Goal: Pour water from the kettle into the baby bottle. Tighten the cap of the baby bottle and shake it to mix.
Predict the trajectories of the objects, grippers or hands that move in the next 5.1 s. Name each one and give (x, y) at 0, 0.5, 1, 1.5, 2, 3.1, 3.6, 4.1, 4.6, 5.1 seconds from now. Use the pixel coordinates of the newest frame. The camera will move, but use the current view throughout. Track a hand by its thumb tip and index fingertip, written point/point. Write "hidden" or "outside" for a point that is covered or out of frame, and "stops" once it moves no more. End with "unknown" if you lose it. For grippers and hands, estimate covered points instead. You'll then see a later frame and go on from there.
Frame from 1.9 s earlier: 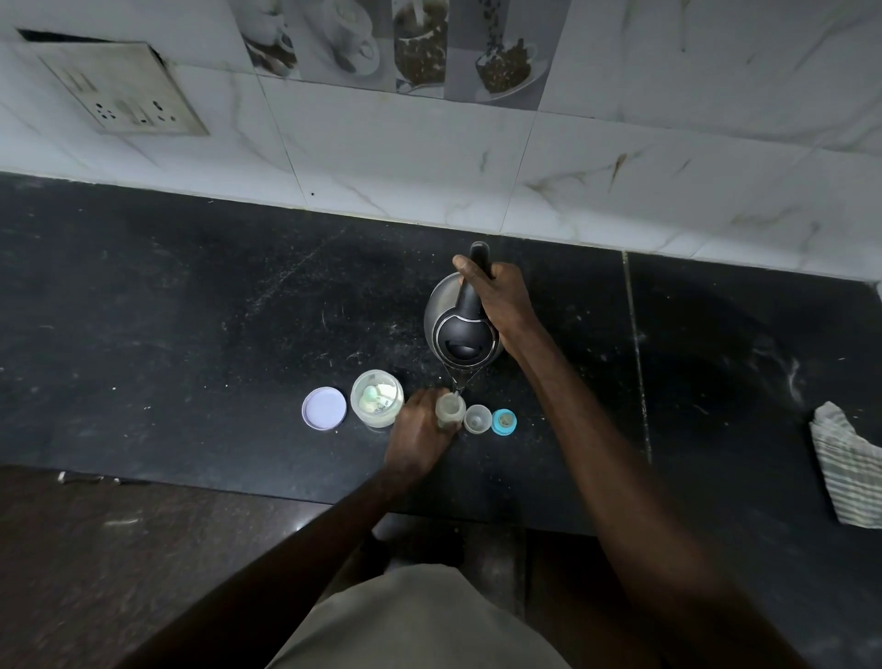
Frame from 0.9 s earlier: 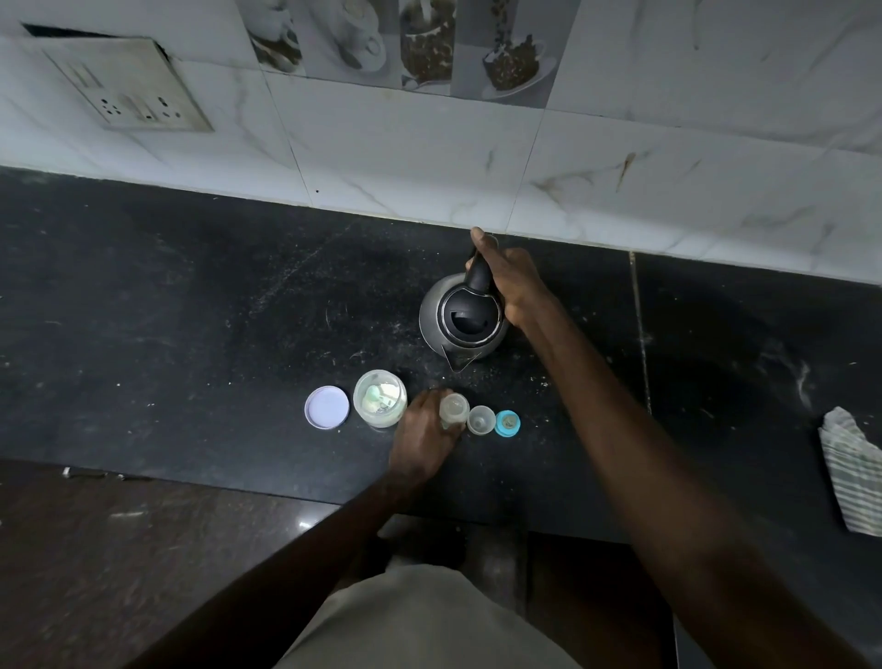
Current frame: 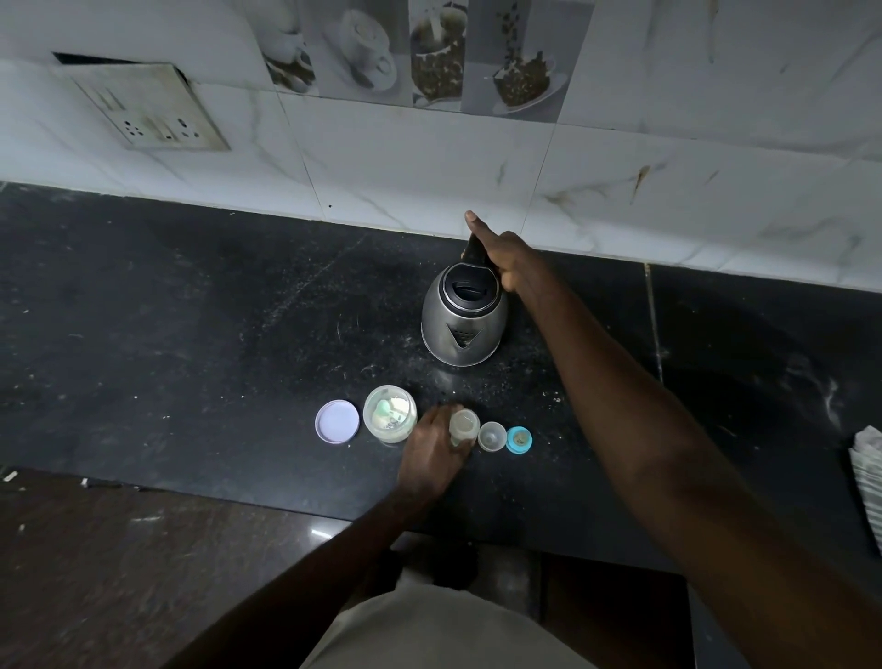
steel electric kettle: (464, 313) (459, 294) (457, 282) stops
blue bottle ring with nipple: (518, 440) (518, 440) (518, 440) (518, 440) hidden (516, 420) (461, 427) stops
right hand: (460, 212)/(475, 251) (460, 188)/(479, 231) (456, 183)/(470, 227) (505, 274)/(503, 300) (495, 456)/(486, 439) (517, 435)/(517, 406) (468, 445)/(459, 413) (467, 440)/(463, 408) (466, 442)/(457, 410) (472, 437)/(459, 414)

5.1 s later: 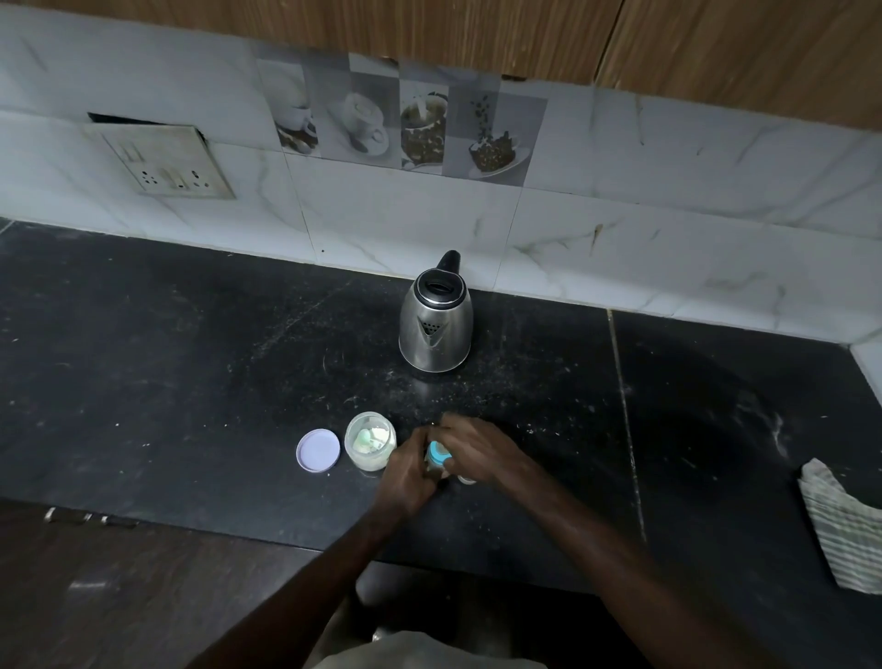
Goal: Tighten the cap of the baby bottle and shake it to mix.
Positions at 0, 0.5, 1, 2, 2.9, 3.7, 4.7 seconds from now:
clear bottle cover: (466, 479) (466, 479) (466, 479) hidden (476, 455) (449, 441) (444, 445)
right hand: (448, 459)/(436, 438) (442, 458)/(436, 430) (446, 453)/(450, 429) (439, 453)/(442, 442) (476, 471)/(479, 449) (453, 460)/(444, 415) (444, 459)/(442, 426)

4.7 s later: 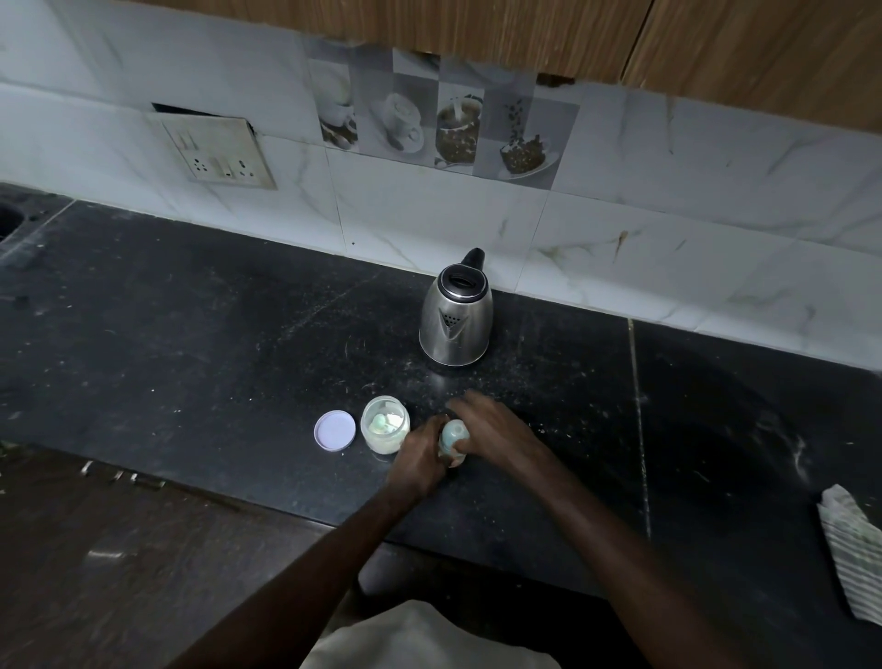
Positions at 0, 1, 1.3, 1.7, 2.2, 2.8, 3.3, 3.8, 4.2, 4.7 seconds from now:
baby bottle: (452, 454) (449, 455) (448, 456) (447, 454) (449, 455) (449, 453) (451, 451) (470, 453) (480, 445) (475, 433)
blue bottle ring with nipple: (453, 441) (450, 442) (449, 445) (450, 439) (450, 440) hidden hidden (470, 429) (499, 415) (496, 403)
clear bottle cover: (456, 433) (452, 434) (451, 438) (452, 431) (453, 433) (451, 433) (454, 433) (471, 411) (508, 401) (506, 389)
left hand: (458, 452)/(452, 427) (458, 451)/(450, 423) (459, 447)/(453, 429) (461, 455)/(450, 425) (463, 455)/(453, 429) (465, 457)/(456, 436) (466, 463)/(451, 433) (484, 452)/(461, 415) (491, 432)/(481, 417) (484, 420)/(471, 404)
right hand: (455, 445)/(456, 414) (458, 437)/(463, 428) (457, 438)/(447, 423) (442, 437)/(464, 423) (448, 439)/(463, 422) (440, 427)/(467, 423) (445, 433)/(472, 425) (476, 468)/(476, 388) (464, 459)/(514, 378) (455, 433)/(524, 368)

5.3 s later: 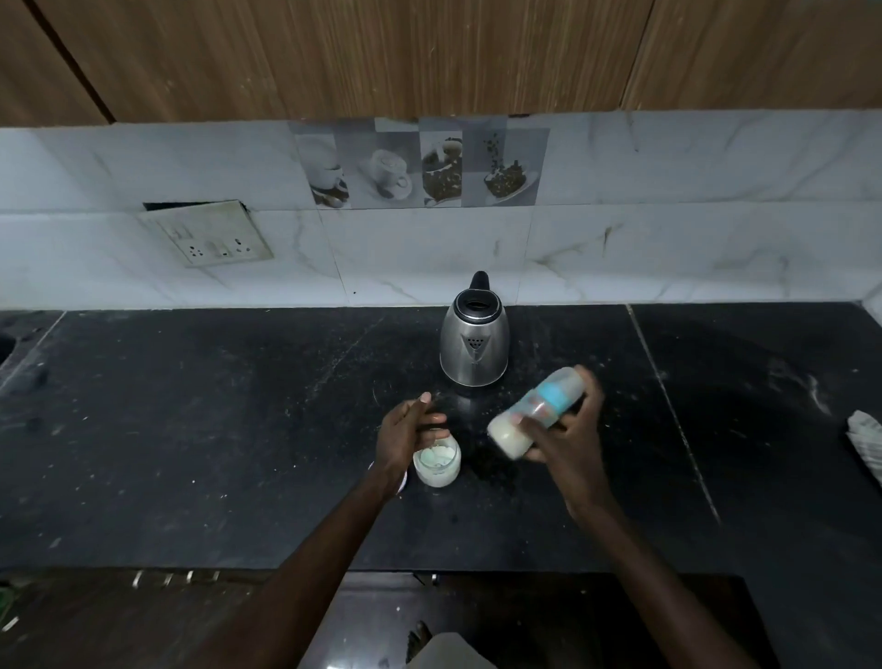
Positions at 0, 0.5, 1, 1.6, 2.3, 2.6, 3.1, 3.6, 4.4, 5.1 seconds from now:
baby bottle: (524, 422) (508, 428) (522, 425) (515, 435) (560, 405) (556, 400) (547, 399) (550, 403) (546, 416) (571, 389)
blue bottle ring with nipple: (553, 396) (539, 401) (552, 398) (544, 406) (598, 389) (592, 385) (579, 379) (584, 384) (580, 394) (613, 372)
clear bottle cover: (565, 385) (552, 388) (566, 384) (556, 392) (617, 382) (611, 377) (596, 369) (603, 374) (596, 382) (635, 364)
left hand: (428, 398)/(435, 409) (416, 403)/(424, 417) (422, 399)/(430, 413) (439, 405)/(439, 399) (461, 454)/(429, 416) (480, 444)/(459, 400) (516, 446)/(499, 399) (488, 455)/(455, 408) (515, 483)/(494, 429) (514, 525)/(482, 484)
right hand: (517, 419)/(576, 368) (502, 426)/(568, 368) (513, 429)/(584, 365) (508, 430)/(570, 375) (554, 402)/(620, 372) (545, 398)/(613, 366) (534, 397)/(606, 355) (541, 399)/(617, 361) (542, 408)/(612, 368) (563, 386)/(636, 354)

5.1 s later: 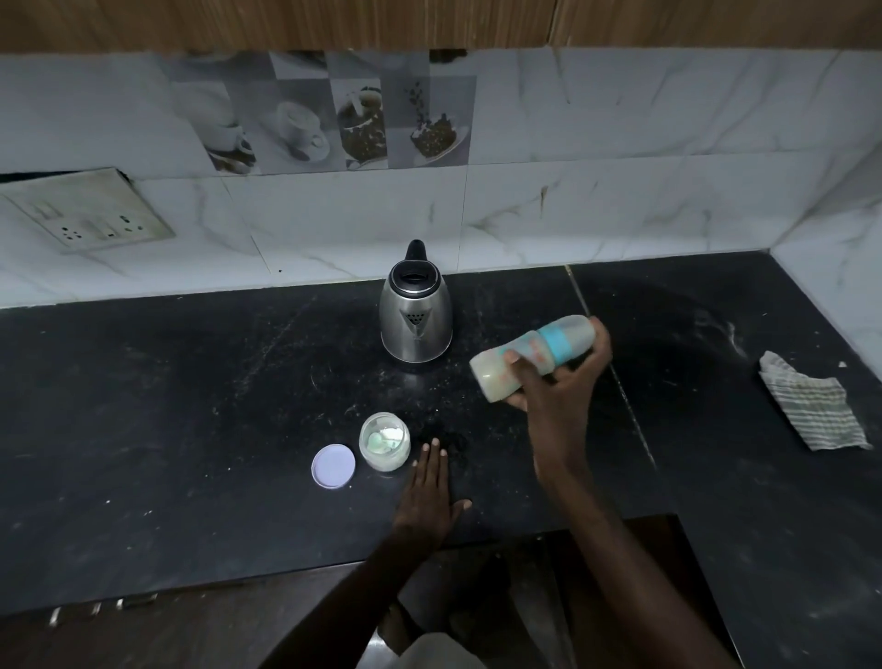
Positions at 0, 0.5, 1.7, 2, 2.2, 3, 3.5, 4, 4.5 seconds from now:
baby bottle: (514, 364) (524, 373) (529, 364) (517, 376) (530, 368) (519, 316) (464, 402) (472, 388) (464, 397)
blue bottle ring with nipple: (555, 343) (565, 350) (573, 351) (562, 357) (577, 353) (564, 270) (498, 360) (511, 346) (504, 353)
clear bottle cover: (576, 334) (584, 339) (596, 343) (583, 348) (601, 344) (589, 247) (517, 339) (531, 326) (524, 330)
right hand: (506, 362)/(577, 322) (520, 366)/(595, 327) (518, 363)/(598, 331) (509, 373)/(587, 335) (510, 371)/(594, 330) (524, 307)/(605, 228) (466, 387)/(539, 313) (473, 372)/(546, 305) (467, 383)/(540, 309)

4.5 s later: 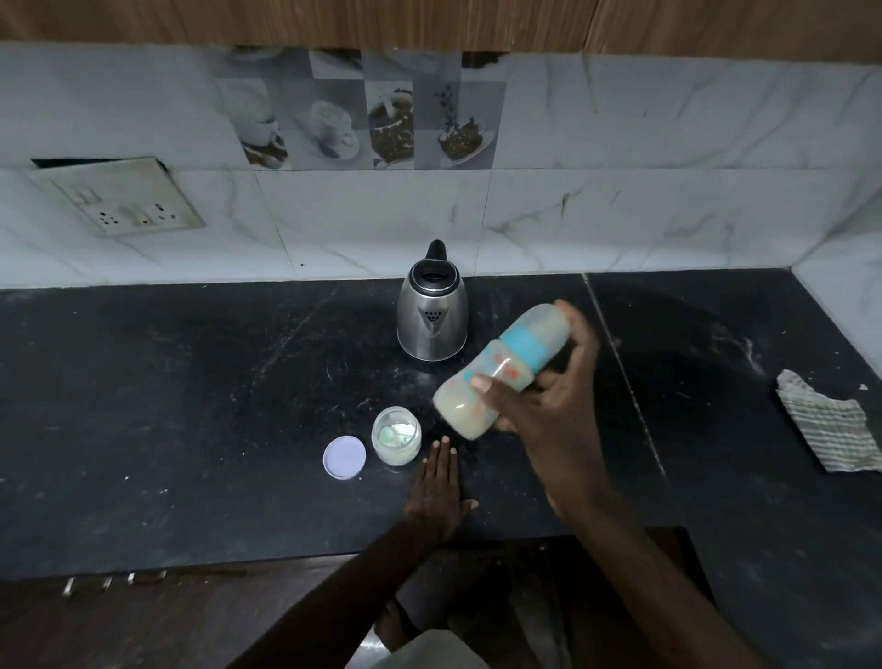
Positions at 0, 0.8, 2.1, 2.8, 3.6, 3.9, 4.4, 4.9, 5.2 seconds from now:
baby bottle: (484, 389) (472, 402) (475, 395) (478, 396) (477, 392) (467, 415) (491, 399) (480, 402) (458, 419)
blue bottle ring with nipple: (525, 348) (513, 364) (512, 354) (519, 349) (519, 352) (502, 371) (537, 364) (525, 367) (495, 376)
clear bottle cover: (546, 327) (534, 347) (531, 336) (540, 327) (541, 335) (521, 351) (558, 349) (545, 353) (514, 358)
right hand: (488, 375)/(563, 307) (470, 389)/(544, 330) (479, 377)/(537, 321) (477, 388)/(550, 307) (477, 380)/(550, 318) (466, 404)/(535, 332) (489, 388)/(563, 337) (479, 392)/(547, 337) (455, 404)/(525, 340)

